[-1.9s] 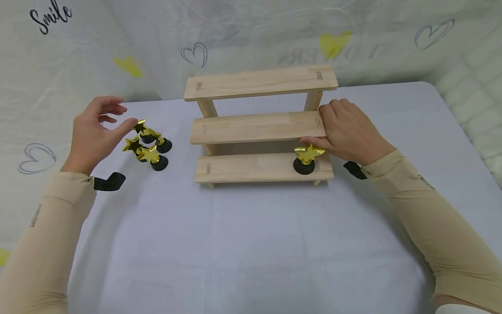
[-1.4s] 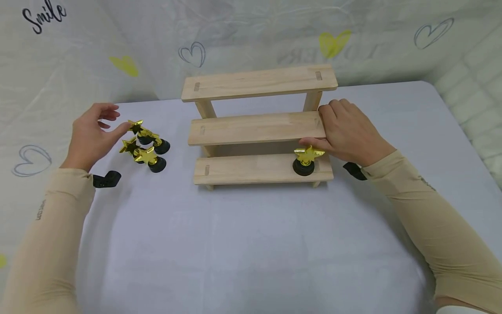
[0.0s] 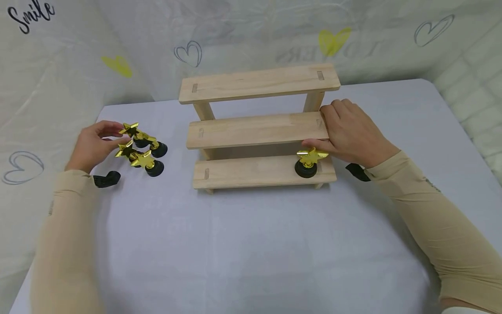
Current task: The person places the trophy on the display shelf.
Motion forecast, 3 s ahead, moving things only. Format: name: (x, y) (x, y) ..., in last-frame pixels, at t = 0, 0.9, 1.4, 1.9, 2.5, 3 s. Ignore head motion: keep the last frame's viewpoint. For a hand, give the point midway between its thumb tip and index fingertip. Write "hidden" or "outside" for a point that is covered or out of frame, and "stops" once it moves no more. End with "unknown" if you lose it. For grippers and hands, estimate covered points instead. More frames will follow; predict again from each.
gold star trophy with black base: (135, 135) (135, 135) (133, 135) (131, 135) (122, 134) (113, 133)
left hand: (133, 134) (142, 138) (143, 139) (140, 138) (129, 138) (124, 136)

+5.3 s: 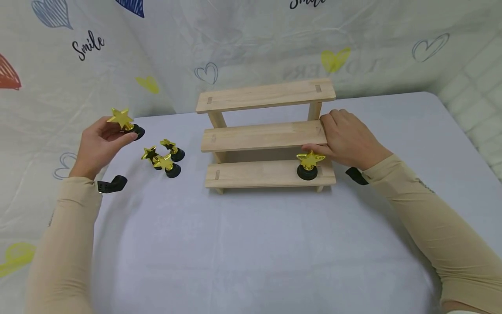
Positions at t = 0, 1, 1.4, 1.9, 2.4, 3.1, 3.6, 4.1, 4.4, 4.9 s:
gold star trophy with black base: (127, 125) (138, 124) (150, 126) (165, 130) (176, 136) (188, 150) (197, 156) (210, 163) (216, 166) (222, 170)
left hand: (137, 129) (148, 127) (159, 129) (174, 135) (184, 142) (196, 156) (205, 162) (216, 170) (222, 172) (227, 174)

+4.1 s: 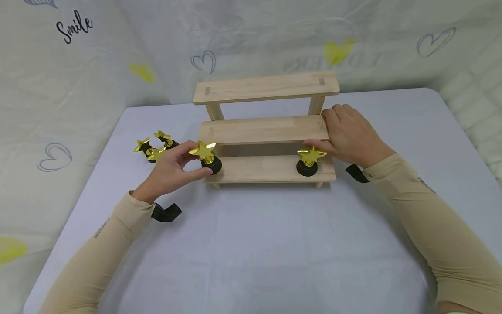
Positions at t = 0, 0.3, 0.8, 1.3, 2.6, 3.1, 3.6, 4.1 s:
gold star trophy with black base: (207, 158) (214, 162) (220, 166) stops
left hand: (214, 165) (220, 167) (225, 169) (227, 169) (218, 168) (190, 158) (164, 147) (147, 139)

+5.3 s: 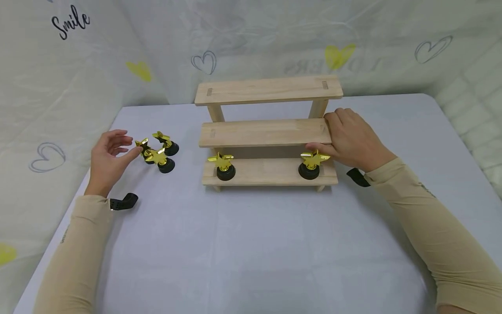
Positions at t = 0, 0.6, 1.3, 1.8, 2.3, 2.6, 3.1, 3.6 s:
left hand: (141, 140) (145, 144) (152, 148) (153, 153) (154, 153) (154, 154) (153, 153) (150, 150)

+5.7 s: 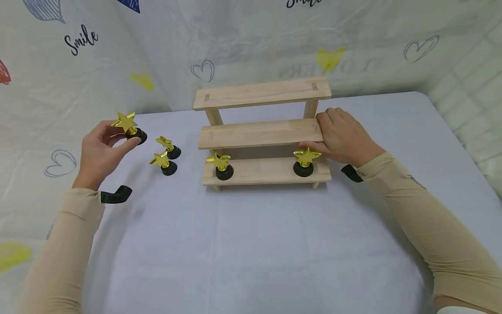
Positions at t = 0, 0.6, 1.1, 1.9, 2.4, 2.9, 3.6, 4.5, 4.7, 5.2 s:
gold star trophy with black base: (131, 128) (140, 119) (159, 114) (195, 113) (218, 112) (229, 112) (253, 110) (279, 115) (286, 118) (295, 121)
left hand: (140, 132) (149, 123) (168, 117) (202, 118) (225, 118) (237, 117) (261, 114) (287, 119) (294, 120) (303, 124)

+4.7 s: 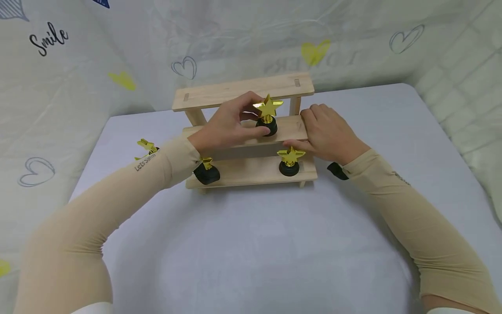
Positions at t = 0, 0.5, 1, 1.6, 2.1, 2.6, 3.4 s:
gold star trophy with black base: (267, 116) (278, 119) (284, 119) stops
left hand: (275, 119) (286, 122) (293, 123) (296, 120) (287, 119) (254, 112) (185, 90)

